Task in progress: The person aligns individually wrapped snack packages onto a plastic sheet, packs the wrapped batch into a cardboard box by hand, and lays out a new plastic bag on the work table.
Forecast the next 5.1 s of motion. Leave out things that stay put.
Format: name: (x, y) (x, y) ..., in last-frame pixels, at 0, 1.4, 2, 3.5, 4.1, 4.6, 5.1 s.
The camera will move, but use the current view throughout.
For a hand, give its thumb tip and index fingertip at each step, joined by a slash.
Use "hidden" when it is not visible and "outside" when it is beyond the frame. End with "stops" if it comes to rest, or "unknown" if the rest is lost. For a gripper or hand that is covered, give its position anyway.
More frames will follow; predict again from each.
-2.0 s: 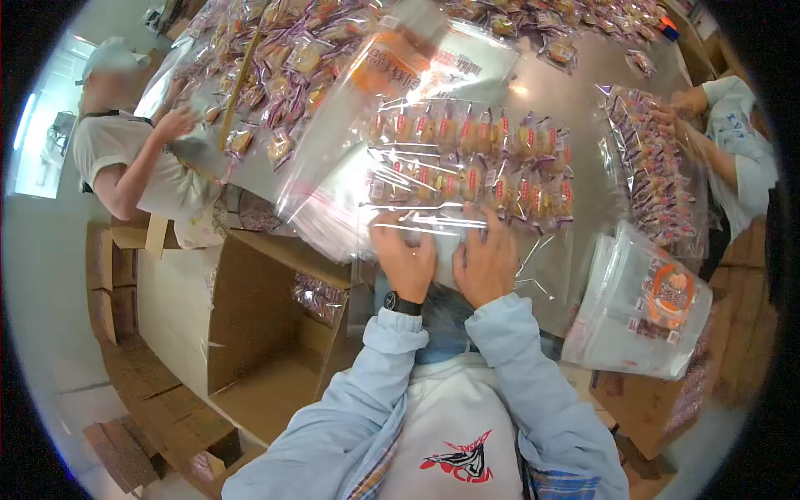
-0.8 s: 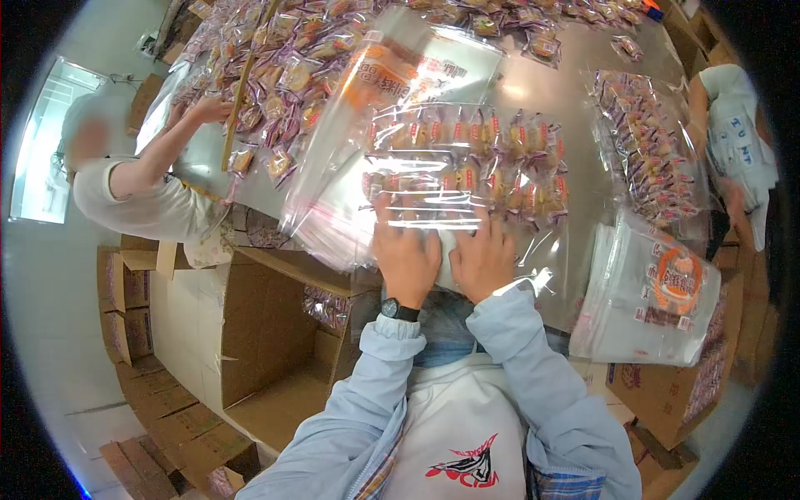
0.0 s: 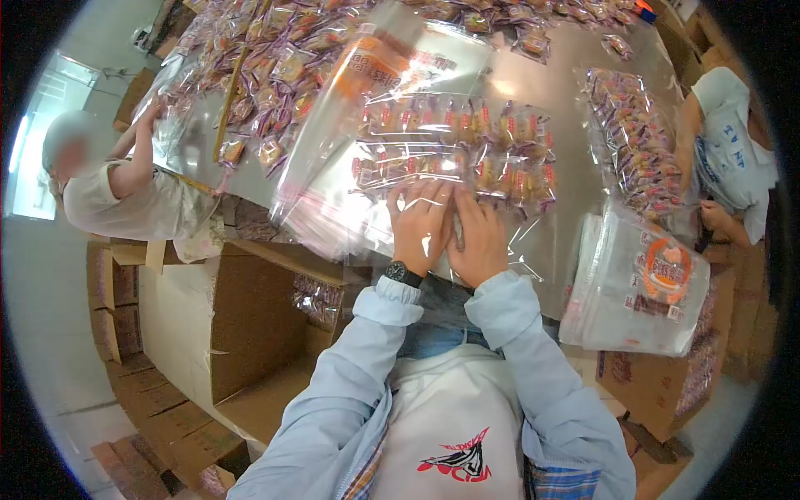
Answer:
purple-edged wrapped snack cake: hidden (466, 238) (468, 214) (482, 169) (487, 167) stops
left hand: (446, 209)/(455, 180) (448, 204)/(451, 179) (449, 200)/(437, 165) (452, 179)/(437, 168) (452, 186)/(440, 164) (456, 202)/(450, 166) (465, 219)/(469, 183)
right hand: (454, 236)/(457, 193) (442, 241)/(465, 211) (460, 230)/(454, 219) (475, 182)/(468, 159) (463, 181)/(461, 150) (484, 191)/(488, 151) (498, 195)/(494, 154)

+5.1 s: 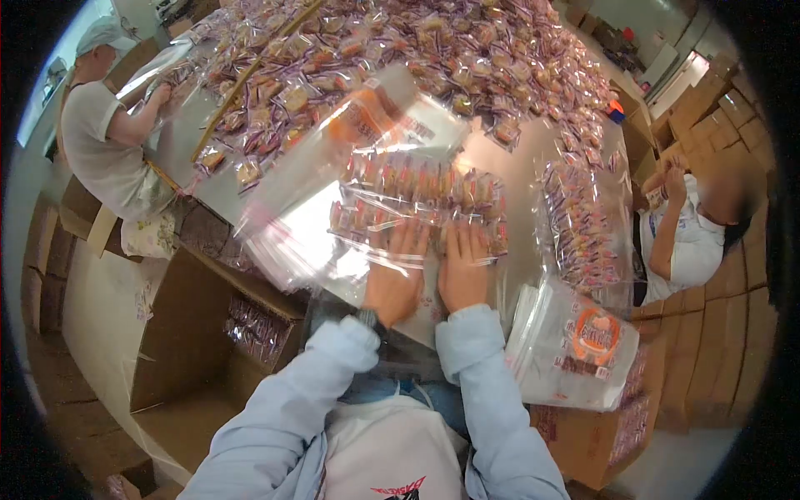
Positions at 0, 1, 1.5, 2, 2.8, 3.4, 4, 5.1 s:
purple-edged wrapped snack cake: (448, 234) (427, 230) stops
left hand: (417, 275)/(427, 243) outside outside (185, 450)/(202, 454) (385, 325)/(367, 307) (372, 315)/(361, 297) stops
right hand: (449, 259)/(453, 223) (436, 419)/(434, 410) outside outside (389, 377)/(385, 340) (385, 257)/(389, 234) (391, 253)/(412, 221) (393, 265)/(402, 248)

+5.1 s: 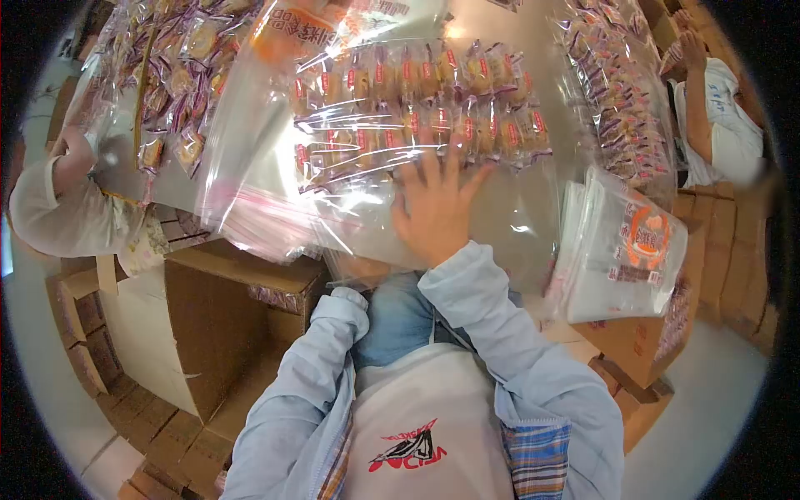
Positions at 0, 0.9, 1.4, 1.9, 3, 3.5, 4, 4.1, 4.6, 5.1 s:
purple-edged wrapped snack cake: hidden hidden hidden hidden hidden hidden (390, 331) (381, 319) (383, 314) (384, 269)
bunch of wrapped snack cakes: hidden hidden outside outside outside (628, 51) (480, 338) (478, 336) (467, 318) (464, 256)
left hand: (388, 244)/(378, 229) (384, 264)/(375, 252) (377, 284)/(371, 273) (377, 280)/(373, 270) (377, 246)/(375, 241) (340, 299)/(337, 288) (415, 349)/(393, 300) (404, 336)/(383, 297) (409, 331)/(374, 278) (415, 289)/(367, 238)
right hand: (402, 195)/(407, 171) outside outside outside outside (608, 16)/(600, 0) (504, 366)/(455, 281) (494, 365)/(453, 286) (462, 363)/(454, 272) (448, 286)/(493, 198)

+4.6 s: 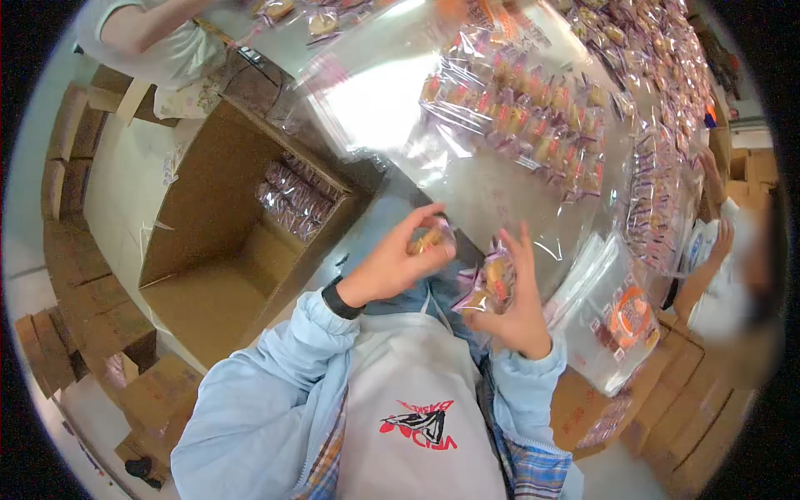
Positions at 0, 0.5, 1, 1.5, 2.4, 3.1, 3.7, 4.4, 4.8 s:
purple-edged wrapped snack cake: (429, 237) (441, 205) (435, 153) (448, 178) (422, 147) (407, 152) (418, 151) (418, 155) (404, 157)
bunch of wrapped snack cakes: (490, 281) (510, 229) (533, 203) (517, 193) (502, 191) (503, 196) (483, 179) (485, 177) (469, 177)
left hand: (452, 258)/(431, 207) (464, 232)/(440, 175) (442, 181)/(420, 158) (434, 213)/(443, 197) (427, 166)/(407, 153) (419, 168)/(406, 153) (421, 178)/(410, 159) (430, 202)/(434, 180) (428, 187)/(414, 149)
right hand: (473, 317)/(503, 234) (497, 240)/(552, 198) (511, 212)/(549, 190) (492, 191)/(513, 164) (463, 199)/(494, 175) (474, 197)/(461, 163) (447, 188)/(466, 152) (480, 191)/(500, 169) (475, 198)/(492, 169)

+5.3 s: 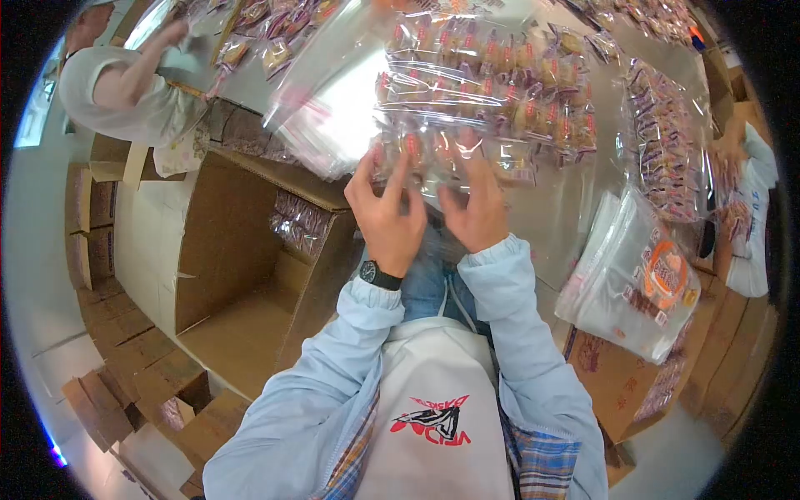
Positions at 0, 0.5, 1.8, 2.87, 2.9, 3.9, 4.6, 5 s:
bunch of wrapped snack cakes: hidden hidden hidden (574, 47) (572, 46) (585, 8) (637, 12) (567, 234)
left hand: (412, 189)/(406, 151) (436, 179)/(421, 147) (449, 246)/(450, 241) (435, 220)/(425, 210) (434, 219)/(425, 210) (457, 232)/(446, 216) (444, 231)/(435, 224) (471, 327)/(467, 273)
right hand: (458, 190)/(460, 142) (500, 182)/(513, 149) (472, 192)/(514, 161) (568, 48)/(579, 31) (562, 51)/(575, 34) outside outside (587, 239)/(605, 201)

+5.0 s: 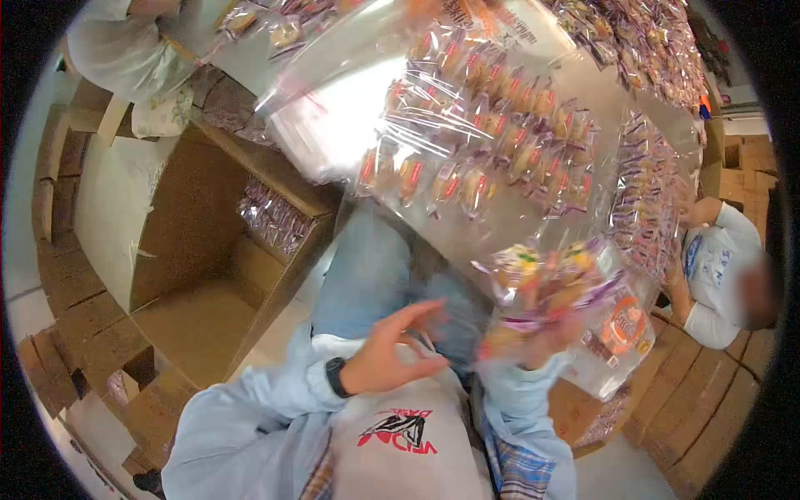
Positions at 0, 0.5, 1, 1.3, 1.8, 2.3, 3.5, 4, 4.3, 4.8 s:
bunch of wrapped snack cakes: (544, 287) (523, 310) (515, 305) (508, 305) (509, 312) (495, 308) (513, 314) (533, 258) (527, 251) (528, 271)
purple-edged wrapped snack cake: hidden (415, 271) (450, 261) (470, 251) (491, 244) (509, 244) (517, 222) (505, 219) (500, 211) (501, 217)
left hand: (439, 359)/(442, 307) (436, 285)/(425, 246) (477, 287)/(451, 237) (481, 282)/(461, 231) (464, 262)/(499, 257) (482, 274)/(503, 262) (497, 248)/(531, 237) (487, 237)/(525, 223) (478, 245)/(520, 227) (488, 233)/(517, 211)
right hand: (562, 299)/(584, 263) (557, 364)/(563, 299) (470, 325)/(519, 305) (472, 323)/(501, 309) (475, 333)/(503, 319) (456, 336)/(484, 310) (503, 347)/(508, 297) (561, 282)/(548, 231) (506, 246)/(547, 221) (494, 271)/(542, 253)

